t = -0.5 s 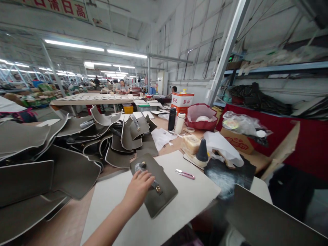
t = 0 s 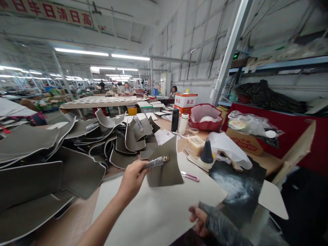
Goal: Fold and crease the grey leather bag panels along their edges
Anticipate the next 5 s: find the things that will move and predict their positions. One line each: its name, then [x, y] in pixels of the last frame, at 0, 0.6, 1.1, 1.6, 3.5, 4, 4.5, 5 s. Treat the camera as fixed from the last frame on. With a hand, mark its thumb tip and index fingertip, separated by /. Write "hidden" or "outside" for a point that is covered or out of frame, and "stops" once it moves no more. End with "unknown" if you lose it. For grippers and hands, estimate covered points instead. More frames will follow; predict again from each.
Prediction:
grey leather bag panel with handle: [164, 166] [153, 201] [152, 205] [151, 205] hidden hidden hidden hidden
grey leather bag panel with handle: [149, 146] [149, 146] [149, 146] [149, 146] [150, 147] [157, 159] [153, 192] [148, 191]
left hand: [148, 171]/[151, 168] [124, 204]/[132, 197] [135, 204]/[137, 195] [135, 203]/[135, 193] [146, 159]/[147, 153] [137, 172]/[143, 163] unknown
right hand: [196, 207]/[190, 210] [171, 190]/[166, 181] [173, 191]/[163, 188] [171, 199]/[169, 188] unknown

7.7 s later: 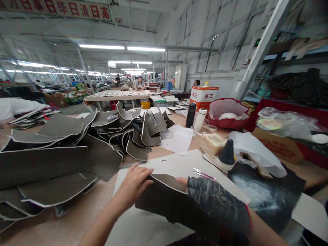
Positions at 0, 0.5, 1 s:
grey leather bag panel with handle: [167, 200] [174, 202] [180, 213]
left hand: [151, 181]/[154, 173] [159, 196]/[162, 201] [166, 195]/[166, 207]

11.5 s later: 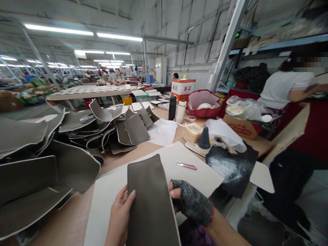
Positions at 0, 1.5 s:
left hand: [136, 190]/[132, 183] [142, 194]/[141, 201]

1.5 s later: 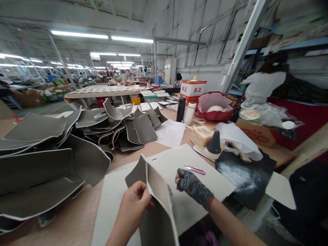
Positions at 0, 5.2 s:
grey leather bag panel with handle: [145, 128] [149, 186]

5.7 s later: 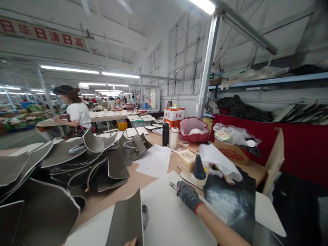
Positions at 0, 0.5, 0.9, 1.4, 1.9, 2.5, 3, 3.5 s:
grey leather bag panel with handle: [126, 239] [125, 234] [124, 243] outside outside [134, 233] [121, 227] outside
pink thread snips: [169, 187] [157, 174] stops

